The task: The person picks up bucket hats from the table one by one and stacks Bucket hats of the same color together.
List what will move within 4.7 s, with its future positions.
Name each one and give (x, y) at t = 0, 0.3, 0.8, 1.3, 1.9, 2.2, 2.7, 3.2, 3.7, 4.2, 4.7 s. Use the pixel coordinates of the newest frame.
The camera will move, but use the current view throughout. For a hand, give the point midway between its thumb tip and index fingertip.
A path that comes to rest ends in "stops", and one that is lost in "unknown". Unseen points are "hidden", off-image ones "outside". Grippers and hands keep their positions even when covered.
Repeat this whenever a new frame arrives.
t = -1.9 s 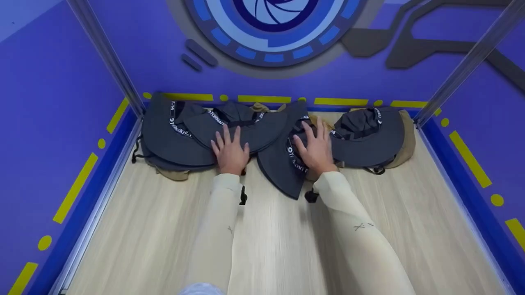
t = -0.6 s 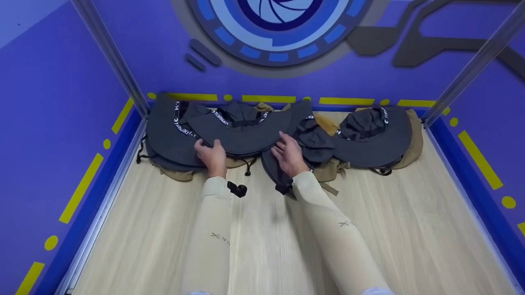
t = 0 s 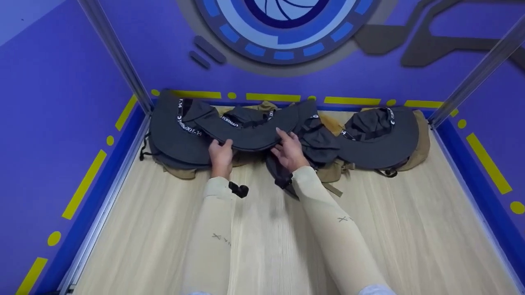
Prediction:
dark gray bucket hat: (249, 131) (251, 136) (253, 140) (255, 150) (239, 145) (230, 175) (227, 197) (228, 200) (229, 201) stops
dark gray bucket hat: (310, 146) (310, 146) (310, 146) (310, 146) (310, 146) (310, 146) (310, 146) (310, 146) (310, 146) (310, 146) (295, 146)
left hand: (225, 142) (232, 147) (225, 147) (207, 149) (182, 142) (176, 163) (175, 186) (176, 195) (178, 193) (248, 194) unknown
right hand: (287, 133) (289, 134) (293, 138) (305, 143) (296, 142) (280, 172) (276, 188) (276, 192) (276, 193) (293, 177) (318, 174)

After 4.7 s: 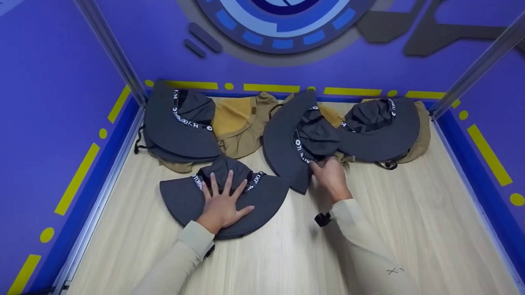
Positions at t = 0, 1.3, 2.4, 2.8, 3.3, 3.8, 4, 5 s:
dark gray bucket hat: (299, 141) (308, 140) (320, 140) (306, 161) (295, 176) (284, 152) (275, 144) (230, 186)
right hand: (318, 167) (319, 156) (332, 147) (334, 170) (333, 183) (361, 148) (344, 149) (294, 174)

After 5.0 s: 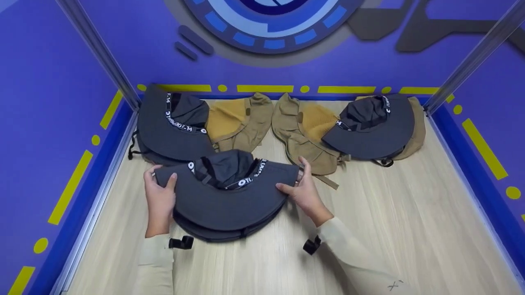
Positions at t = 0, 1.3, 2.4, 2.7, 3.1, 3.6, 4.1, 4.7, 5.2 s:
dark gray bucket hat: (226, 188) (228, 196) (221, 198) stops
dark gray bucket hat: (372, 128) (372, 128) (372, 128) (370, 127) (368, 127) (364, 123) (359, 122) (361, 121) (342, 136)
left hand: (171, 173) (217, 182) (255, 196) unknown
right hand: (290, 174) (281, 182) (398, 144) (399, 145) (400, 145) (394, 139) (385, 135) (388, 137) (362, 151)

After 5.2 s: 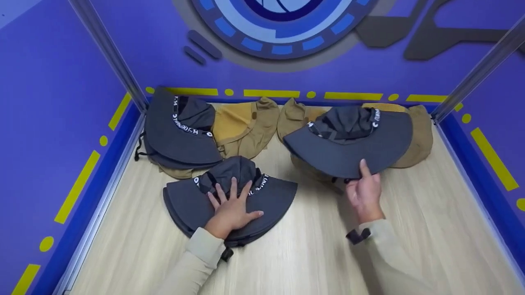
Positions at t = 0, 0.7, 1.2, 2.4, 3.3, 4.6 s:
dark gray bucket hat: (349, 142) (318, 164) (308, 169) (272, 158) (232, 195) (233, 198)
left hand: (259, 199) (263, 166) (254, 165) (206, 139) (178, 178) (187, 176)
right hand: (368, 158) (330, 186) (348, 179) (341, 147) (291, 180) (221, 210)

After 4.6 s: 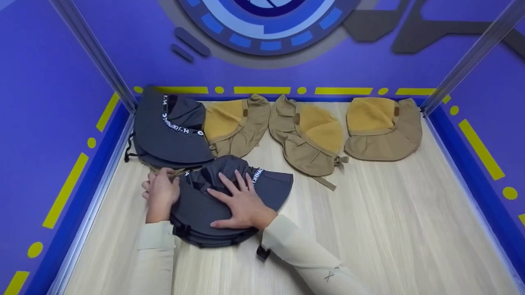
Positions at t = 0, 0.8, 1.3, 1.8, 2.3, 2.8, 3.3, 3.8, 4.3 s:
nested dark gray bucket hats: (169, 128) (168, 128) (170, 128) (169, 127) (174, 127) (173, 116) (191, 114) (210, 120) (237, 137)
left hand: (179, 176) (147, 148) (147, 148) (141, 138) (153, 142) (153, 133) (176, 139) (198, 148) (222, 166)

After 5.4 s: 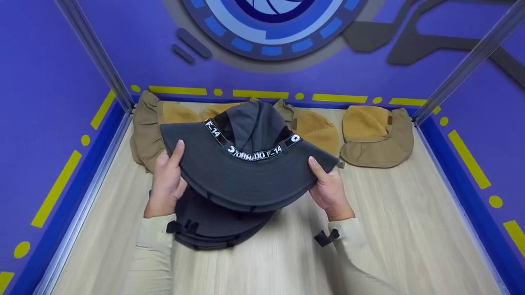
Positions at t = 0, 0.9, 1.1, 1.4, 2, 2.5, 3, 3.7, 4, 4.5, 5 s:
nested dark gray bucket hats: (249, 159) (220, 186) (220, 189) stops
tan and yellow bucket hat: (313, 133) (313, 133) (313, 133) (313, 133) (313, 133) (313, 133) (313, 133) (313, 133) (301, 136) (302, 135) (315, 128)
left hand: (187, 140) (158, 170) (156, 174) (160, 179) (239, 195) (239, 199) (242, 193) unknown
right hand: (310, 158) (278, 172) (278, 174) (277, 177) (244, 194) unknown

